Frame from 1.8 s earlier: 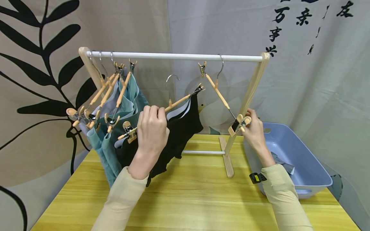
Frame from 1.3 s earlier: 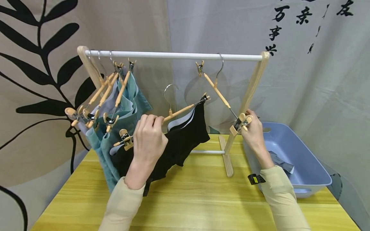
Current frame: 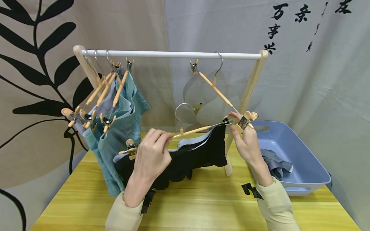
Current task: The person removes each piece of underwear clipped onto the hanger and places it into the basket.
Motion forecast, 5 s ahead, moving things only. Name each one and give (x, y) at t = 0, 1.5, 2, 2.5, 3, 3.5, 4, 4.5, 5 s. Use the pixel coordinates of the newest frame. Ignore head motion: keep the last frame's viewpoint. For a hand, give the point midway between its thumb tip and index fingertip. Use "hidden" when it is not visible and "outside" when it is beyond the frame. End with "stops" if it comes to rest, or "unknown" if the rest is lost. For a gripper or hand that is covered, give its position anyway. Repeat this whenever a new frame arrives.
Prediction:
black underwear with light blue waistband: (178, 163) (185, 171) (186, 171) (176, 193) (165, 200) stops
wooden clip hanger: (182, 135) (189, 141) (190, 141) (191, 142) (191, 142) (192, 143) (196, 144) (199, 147) (199, 148)
left hand: (166, 138) (172, 142) (173, 144) (174, 144) (174, 144) (173, 144) (177, 146) (181, 148) (185, 149)
right hand: (228, 119) (233, 128) (234, 128) (235, 128) (235, 129) (233, 124) (214, 135) (204, 142) (205, 147)

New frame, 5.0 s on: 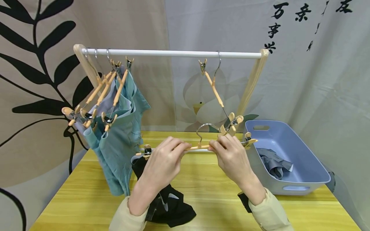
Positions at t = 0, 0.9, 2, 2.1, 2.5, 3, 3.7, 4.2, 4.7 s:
wooden clip hanger: (200, 147) (206, 146) (209, 145) (209, 145) (209, 145) (209, 145) (209, 145) (207, 145) (204, 146)
left hand: (185, 148) (166, 141) (163, 147) (164, 147) (163, 147) (163, 148) (163, 148) (163, 143) (187, 148)
right hand: (206, 146) (211, 144) (215, 143) (215, 143) (215, 143) (215, 143) (215, 143) (214, 144) (211, 145)

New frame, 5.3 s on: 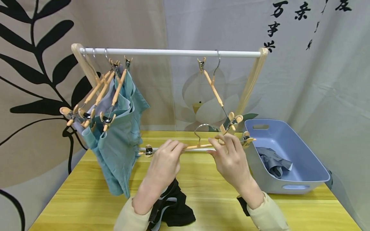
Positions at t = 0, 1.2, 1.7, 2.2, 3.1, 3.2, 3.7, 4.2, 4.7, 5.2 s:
black underwear with light blue waistband: (170, 207) (166, 201) (181, 188) (201, 164) (256, 133) (263, 132) (283, 141) (281, 156) (277, 159) (274, 165)
wooden clip hanger: (199, 146) (179, 135) (173, 131) (171, 123) (168, 109) (168, 108) (166, 98) (174, 86) (181, 80) (187, 81)
left hand: (180, 149) (163, 141) (157, 137) (155, 130) (151, 118) (150, 117) (148, 108) (156, 97) (165, 92) (172, 93)
right hand: (205, 146) (165, 202) (181, 185) (203, 162) (261, 132) (269, 131) (288, 143) (287, 154) (280, 157) (276, 154)

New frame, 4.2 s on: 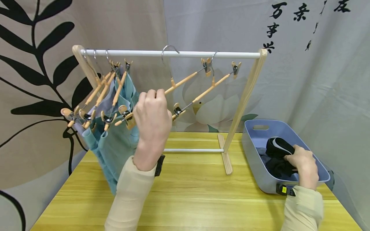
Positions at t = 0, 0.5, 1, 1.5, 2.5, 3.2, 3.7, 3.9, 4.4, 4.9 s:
black underwear with light blue waistband: (280, 156) (276, 159) (273, 165) (289, 168) stops
wooden clip hanger: (174, 87) (181, 81) (186, 82) (188, 85) (188, 87) (190, 86) (190, 87) (190, 87) (192, 87) (198, 86)
left hand: (156, 97) (165, 93) (172, 93) (174, 96) (184, 94) (190, 95) (176, 93) (170, 95) (173, 109) (192, 115)
right hand: (287, 154) (280, 157) (276, 154) (267, 136) (234, 106) (232, 109) stops

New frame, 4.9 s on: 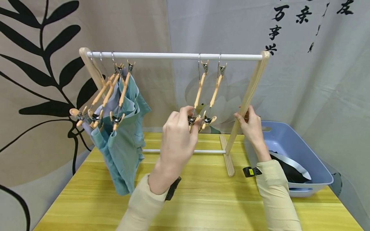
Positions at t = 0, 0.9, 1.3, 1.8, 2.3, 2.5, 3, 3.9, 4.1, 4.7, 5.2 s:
wooden clip hanger: (200, 88) (218, 89) (213, 88) stops
wooden clip hanger: (216, 89) (229, 89) stops
wooden clip hanger: (124, 89) (124, 89) (124, 89) (124, 89) (124, 89) (124, 89) (126, 85) (127, 87) (128, 87) (131, 84) (137, 87)
teal underwear: (127, 135) (127, 135) (127, 135) (127, 135) (127, 135) (127, 135) (115, 136) (146, 115) (146, 115) (150, 111) (154, 118)
left hand: (194, 116) (218, 116) (211, 110) (189, 102) (151, 88) (139, 85) (121, 92) (121, 95) (121, 95) (125, 94) (129, 100)

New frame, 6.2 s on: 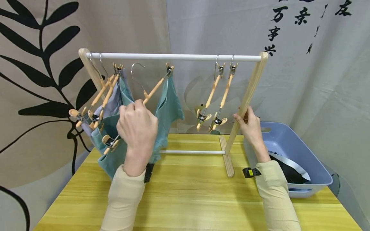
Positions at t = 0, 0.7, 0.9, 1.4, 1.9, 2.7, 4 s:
wooden clip hanger: (147, 98) (158, 106) (162, 110) (169, 118) (174, 122) (185, 131) (196, 142)
teal underwear: (162, 128) (168, 137) (171, 140) (176, 148) (180, 157) (187, 165) (194, 174)
left hand: (137, 108) (149, 112) (152, 115) (159, 122) (163, 127) (175, 135) (186, 144)
right hand: (233, 112) (233, 112) (233, 112) (233, 112) (233, 112) (237, 111) (236, 123)

